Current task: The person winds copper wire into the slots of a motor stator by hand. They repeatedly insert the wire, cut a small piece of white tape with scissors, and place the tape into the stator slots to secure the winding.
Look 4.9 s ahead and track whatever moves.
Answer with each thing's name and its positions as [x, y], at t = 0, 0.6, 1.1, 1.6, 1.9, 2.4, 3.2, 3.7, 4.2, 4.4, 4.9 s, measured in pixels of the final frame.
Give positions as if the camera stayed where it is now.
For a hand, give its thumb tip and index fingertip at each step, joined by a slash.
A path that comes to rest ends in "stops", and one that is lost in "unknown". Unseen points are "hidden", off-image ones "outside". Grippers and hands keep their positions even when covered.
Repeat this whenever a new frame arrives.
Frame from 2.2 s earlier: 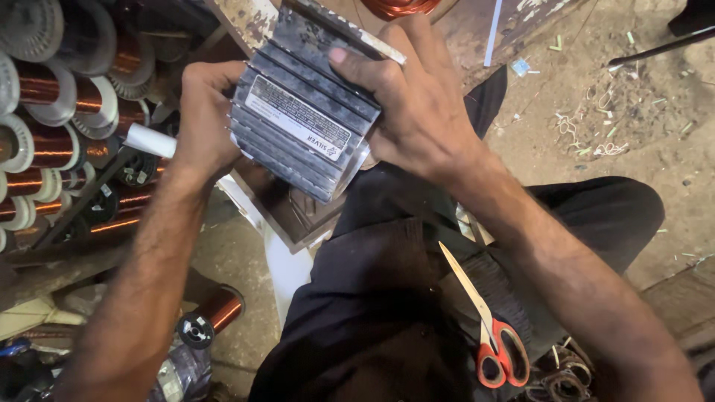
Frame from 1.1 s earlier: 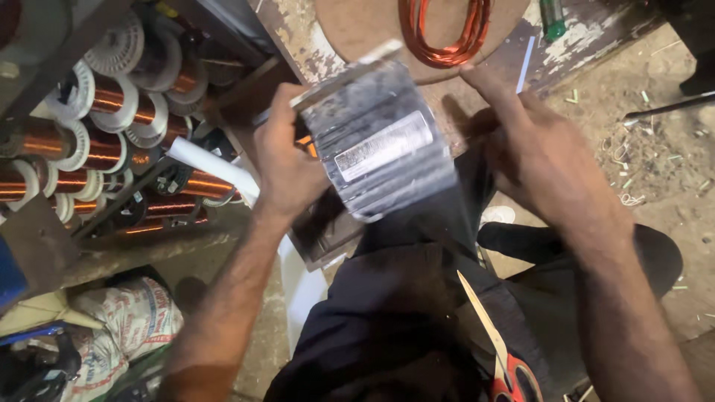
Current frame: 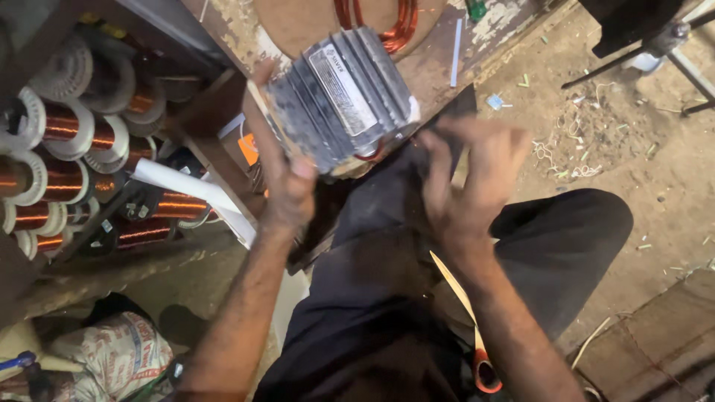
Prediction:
finned metal motor stator: [337, 103] [324, 104] [341, 111] [326, 112] [331, 119] [331, 105] [348, 98] [332, 76] [322, 91] [326, 72] [321, 69]
left hand: [302, 162]/[259, 64] [265, 158]/[284, 97] [278, 164]/[299, 108] [260, 172]/[291, 114] [258, 180]/[300, 122] [282, 137]/[263, 109] [302, 72]/[327, 48] [336, 80]/[341, 64] [353, 144]/[359, 129] [365, 123]/[365, 96] [369, 133]/[374, 107]
right hand: [412, 138]/[431, 113] [392, 165]/[366, 145] [394, 174]/[371, 150] [366, 153]/[397, 69] [369, 140]/[394, 72] [371, 171]/[407, 87] [443, 154]/[455, 128] [411, 159]/[410, 147] [415, 61]/[410, 54] [427, 44]/[412, 33] [509, 43]/[499, 51]

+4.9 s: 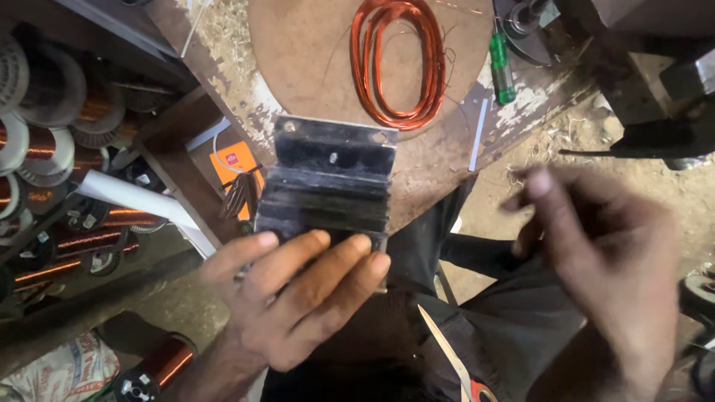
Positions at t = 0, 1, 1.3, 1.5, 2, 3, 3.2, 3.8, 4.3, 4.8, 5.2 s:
finned metal motor stator: [326, 201] [310, 188] stops
small copper wire coil: [399, 67] [600, 177] [528, 252] [496, 266] [449, 260] [430, 275] [422, 276] [423, 262] [426, 257] [452, 278] [429, 262]
left hand: [374, 268]/[384, 259] [455, 384]/[469, 364] [497, 295]/[491, 263] [478, 275]/[479, 256] [410, 250]/[424, 278] [385, 276]/[398, 299] [370, 275]/[394, 304] [381, 260]/[392, 290] [388, 261]/[409, 284] [405, 276]/[418, 305] [380, 265]/[398, 293]
right hand: [529, 176]/[516, 172] [598, 204]/[621, 191] [535, 271]/[544, 243] [508, 274]/[516, 240] [474, 270]/[498, 200] [626, 280]/[665, 278] [483, 308]/[503, 292] [423, 303]/[431, 294] [440, 283]/[438, 283] [528, 277]/[518, 281] [575, 279]/[557, 282]

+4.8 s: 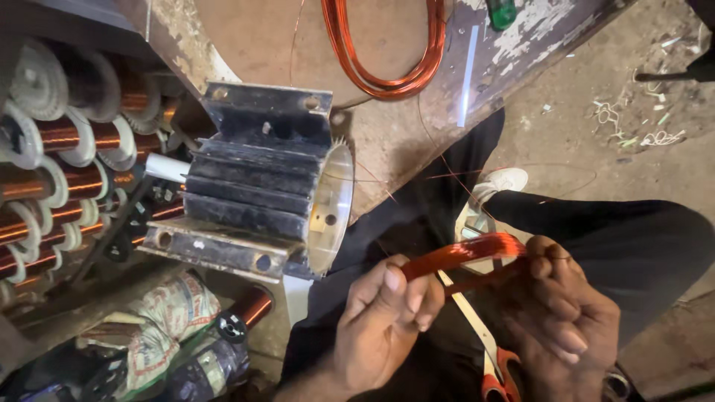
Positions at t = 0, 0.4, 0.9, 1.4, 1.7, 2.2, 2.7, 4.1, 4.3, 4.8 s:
finned metal motor stator: [266, 184] [266, 184] [266, 184] [266, 184] [266, 184] [266, 184] [266, 184] [281, 185] [279, 187] [285, 193]
small copper wire coil: [460, 266] [427, 250] [392, 284] [373, 288] [369, 298] [375, 282] [354, 278] [358, 216] [362, 211] [373, 201]
left hand: [389, 275]/[407, 305] [356, 263]/[380, 295] [335, 263]/[359, 299] [347, 301]/[335, 280] [352, 335]/[345, 302] [345, 314]/[332, 297] [352, 302]/[332, 293] [195, 203]/[210, 171] [240, 208]/[238, 182] [257, 215]/[261, 203]
right hand: [566, 264]/[550, 270] [642, 261]/[613, 266] [424, 297]/[428, 266] [427, 313]/[410, 279] [431, 320]/[404, 287] [419, 305]/[415, 272] [381, 299]/[361, 281] [383, 241]/[371, 217] [377, 236]/[370, 214] [380, 239]/[378, 219]

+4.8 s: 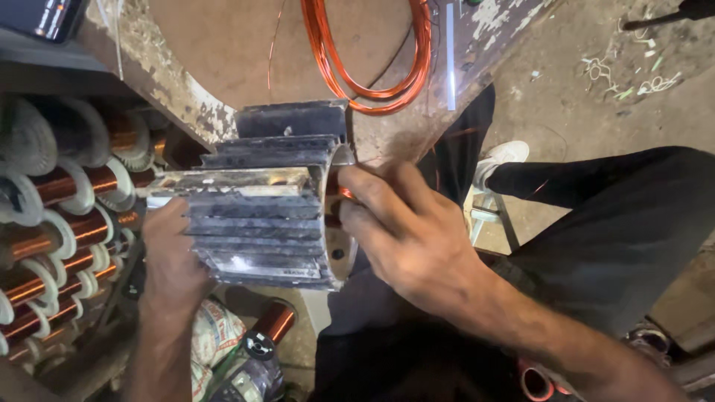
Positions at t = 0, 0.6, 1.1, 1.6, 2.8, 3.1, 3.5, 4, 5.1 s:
finned metal motor stator: [268, 203] [267, 201] [265, 207] [263, 202] [267, 200] [266, 205] [261, 205] [264, 204] [268, 179]
small copper wire coil: [344, 193] [350, 194] [351, 191] [339, 196] [332, 194] [346, 202] [344, 198] [328, 196] hidden
left hand: [244, 229]/[245, 216] [255, 250]/[251, 222] [252, 243]/[246, 225] [232, 253]/[232, 230] [242, 229]/[233, 215] [238, 228]/[238, 226] [248, 247]/[237, 222] [243, 231]/[206, 187] [326, 262]/[302, 243]
right hand: [359, 229]/[351, 209] [355, 226]/[353, 206] [357, 230]/[361, 208] [363, 233]/[363, 210] [352, 235]/[354, 214] [348, 236]/[352, 218] [360, 229]/[346, 211] [351, 228]/[344, 214] outside

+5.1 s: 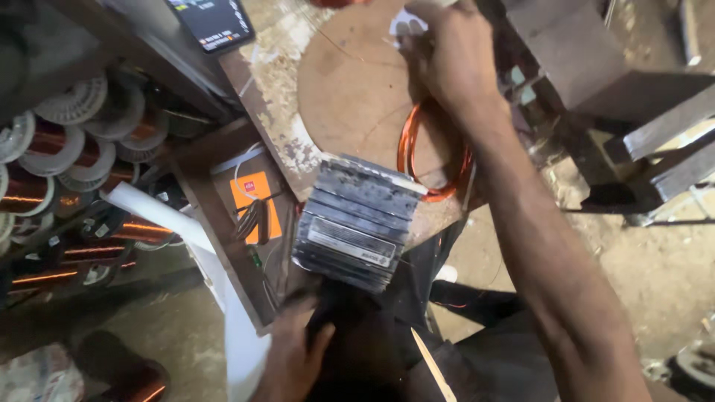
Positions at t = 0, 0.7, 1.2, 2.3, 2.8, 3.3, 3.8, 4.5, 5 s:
red-handled scissors: [445, 389] [445, 389] outside [498, 385] [514, 382] [510, 381] [502, 368] outside outside
small white tape piece: [407, 22] [506, 319] [529, 340] [555, 335] [557, 324] [576, 342] [566, 333] [482, 370] outside
left hand: [318, 324]/[303, 300] [491, 361]/[487, 314] [534, 353]/[539, 334] [571, 345]/[569, 322] [573, 337]/[581, 311] [572, 344]/[578, 316] [561, 337]/[566, 304] [472, 366]/[481, 353] outside
right hand: [414, 41]/[414, 22] [530, 323]/[535, 307] outside outside [478, 401]/[494, 400] outside/[484, 382] [459, 398]/[480, 386] outside outside

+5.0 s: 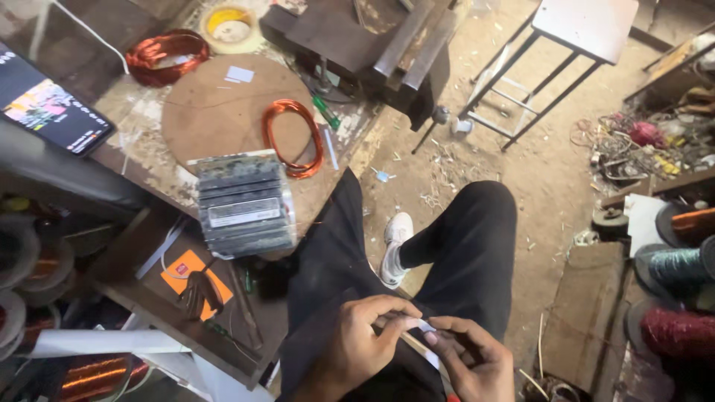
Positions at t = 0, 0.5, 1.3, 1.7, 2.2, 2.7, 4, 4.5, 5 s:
finned metal motor stator: [246, 204] [246, 204] [246, 204] [246, 204] [246, 204] [246, 204] [237, 265] stops
small white tape piece: [422, 325] [399, 311] [354, 289] [346, 290] [344, 293] [342, 287] hidden hidden hidden
left hand: [410, 316]/[414, 310] [378, 301]/[378, 302] [342, 284]/[348, 277] [339, 297]/[339, 276] [327, 298]/[329, 283] [332, 294]/[331, 280] [209, 289]/[208, 280] [204, 292]/[202, 288] [201, 287]/[201, 281]
right hand: [432, 337]/[434, 321] [414, 304]/[418, 299] [373, 304]/[367, 294] [362, 301]/[356, 284] [357, 298]/[346, 285] [357, 287]/[343, 274] [297, 253]/[291, 242] [295, 258]/[288, 241] [298, 260]/[286, 241]

